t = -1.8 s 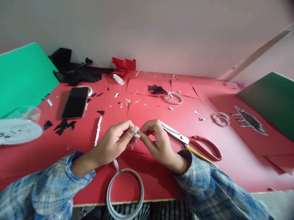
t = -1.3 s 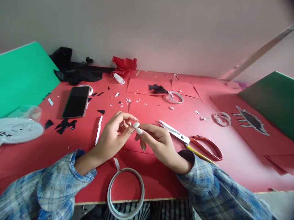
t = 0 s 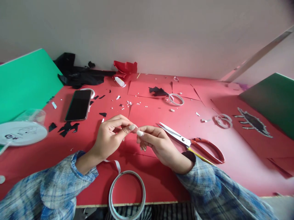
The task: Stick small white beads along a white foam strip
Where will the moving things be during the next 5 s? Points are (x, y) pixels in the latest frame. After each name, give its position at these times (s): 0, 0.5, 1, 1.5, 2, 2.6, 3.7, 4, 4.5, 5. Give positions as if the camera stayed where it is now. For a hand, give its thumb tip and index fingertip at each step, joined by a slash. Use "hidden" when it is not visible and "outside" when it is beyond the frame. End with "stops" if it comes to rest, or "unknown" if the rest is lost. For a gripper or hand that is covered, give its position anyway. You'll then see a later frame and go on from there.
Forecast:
left hand: (134, 125)/(135, 131) (131, 120)/(132, 128) (135, 124)/(133, 126) (134, 122)/(133, 122) (126, 116)/(123, 120) (120, 118)/(120, 121) (122, 118)/(122, 125) (122, 115)/(125, 121) (127, 122)/(123, 129) (127, 125)/(127, 128)
right hand: (138, 133)/(136, 136) (137, 134)/(135, 134) (139, 130)/(136, 131) (134, 131)/(133, 130) (130, 117)/(129, 124) (116, 120)/(123, 121) (125, 123)/(120, 124) (127, 122)/(122, 117) (126, 120)/(126, 121) (120, 127)/(122, 122)

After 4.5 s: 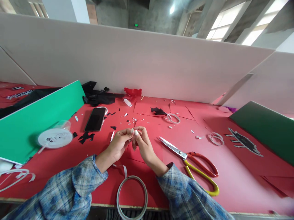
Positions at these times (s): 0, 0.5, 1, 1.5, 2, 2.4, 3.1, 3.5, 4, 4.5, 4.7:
left hand: (136, 132)/(133, 138) (135, 135)/(136, 137) (133, 134)/(134, 138) (135, 128)/(134, 139) (137, 132)/(136, 138) (136, 130)/(135, 136) (111, 112)/(107, 122) (108, 114)/(107, 109) (110, 119)/(109, 112) (107, 116)/(107, 109) (108, 116)/(105, 106)
right hand: (136, 130)/(135, 132) (130, 136)/(132, 132) (135, 134)/(131, 132) (139, 130)/(133, 133) (135, 133)/(131, 134) (137, 132)/(131, 135) (138, 130)/(139, 140) (136, 131)/(135, 139) (134, 133)/(137, 142) stops

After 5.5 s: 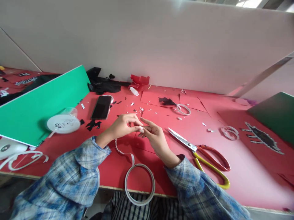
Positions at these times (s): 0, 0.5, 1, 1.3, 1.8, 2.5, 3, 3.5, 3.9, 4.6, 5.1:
white beaded foam strip: (116, 145) (116, 145) (126, 138) (142, 134) (150, 137) (151, 132) (149, 131) (146, 132) (150, 131) stops
white tape roll: (140, 185) (140, 185) (138, 176) (143, 165) (150, 161) (148, 159) (148, 158) (149, 159) (153, 154) (154, 157) (154, 158)
left hand: (141, 127)/(141, 124) (135, 118)/(135, 121) (133, 111)/(133, 113) (144, 130)/(145, 127) (146, 137)/(149, 135) (148, 139)/(152, 133) (137, 117)/(138, 106) (146, 127)/(142, 133) (145, 127)/(146, 131) stops
right hand: (139, 128)/(139, 118) (140, 129)/(136, 118) (131, 145)/(131, 148) (144, 140)/(142, 140) (147, 139)/(146, 141) (149, 137)/(145, 139) (149, 135)/(145, 135) (150, 134)/(146, 138) (156, 124)/(151, 136) (152, 126)/(154, 138) (152, 126)/(153, 138)

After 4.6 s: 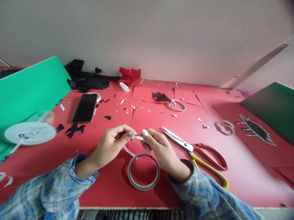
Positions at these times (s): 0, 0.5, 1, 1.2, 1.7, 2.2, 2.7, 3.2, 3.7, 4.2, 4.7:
right hand: (142, 130)/(145, 144) (142, 130)/(144, 143) (141, 132)/(139, 144) (140, 133)/(139, 145) (139, 135)/(141, 145) (143, 131)/(141, 144) (142, 136)/(142, 144) (141, 139)/(143, 147) (149, 129)/(141, 144) (140, 139)/(143, 146) (144, 134)/(142, 145)

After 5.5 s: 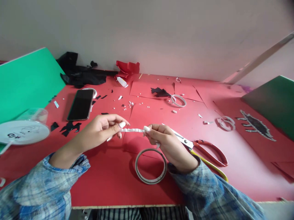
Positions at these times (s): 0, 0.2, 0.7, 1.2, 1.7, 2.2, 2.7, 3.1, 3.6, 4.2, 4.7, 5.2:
white beaded foam strip: (132, 130) (132, 129) (131, 126) (129, 127) (127, 124) (126, 122) (125, 126) (108, 138) (95, 141) (83, 145) (88, 131) (106, 117)
white tape roll: (151, 166) (151, 169) (153, 168) (153, 171) (153, 168) (153, 167) (147, 180) (133, 218) (130, 209) (129, 189) (92, 178) (103, 168)
left hand: (126, 126)/(127, 127) (125, 125)/(125, 124) (122, 120)/(123, 125) (120, 118)/(121, 120) (111, 110)/(116, 113) (107, 110)/(111, 105) (108, 112)/(108, 109) (79, 108)/(84, 99) (64, 105)/(70, 103) (32, 102)/(41, 106) (77, 114)/(85, 110) (101, 113)/(109, 115)
right hand: (143, 128)/(146, 138) (145, 128)/(149, 137) (149, 125)/(152, 133) (145, 130)/(150, 139) (146, 128)/(149, 136) (147, 123)/(146, 135) (143, 135)/(139, 148) (142, 130)/(126, 150) (138, 129)/(131, 142) (144, 129)/(145, 132) (105, 140)/(100, 137) (111, 116)/(112, 126)

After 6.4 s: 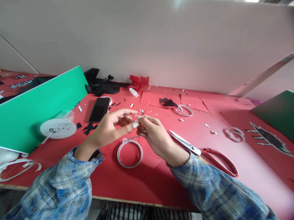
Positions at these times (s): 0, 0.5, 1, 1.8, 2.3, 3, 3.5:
white beaded foam strip: (137, 120) (136, 123) (132, 119) (131, 121) (128, 144) (137, 149) (138, 147)
white tape roll: (130, 154) (129, 154) (145, 158) (146, 163) (177, 186) (180, 184) (179, 180)
left hand: (136, 124)/(138, 115) (132, 116)/(137, 114) (125, 112)/(128, 108) (114, 102)/(116, 101) (96, 138)/(100, 136) (142, 114)/(141, 111) (144, 108)/(143, 110)
right hand: (137, 117)/(138, 125) (139, 111)/(136, 126) (138, 119)/(137, 127) (144, 140)/(142, 138) (160, 152)/(159, 158) (154, 152)/(148, 157) (155, 150)/(151, 154)

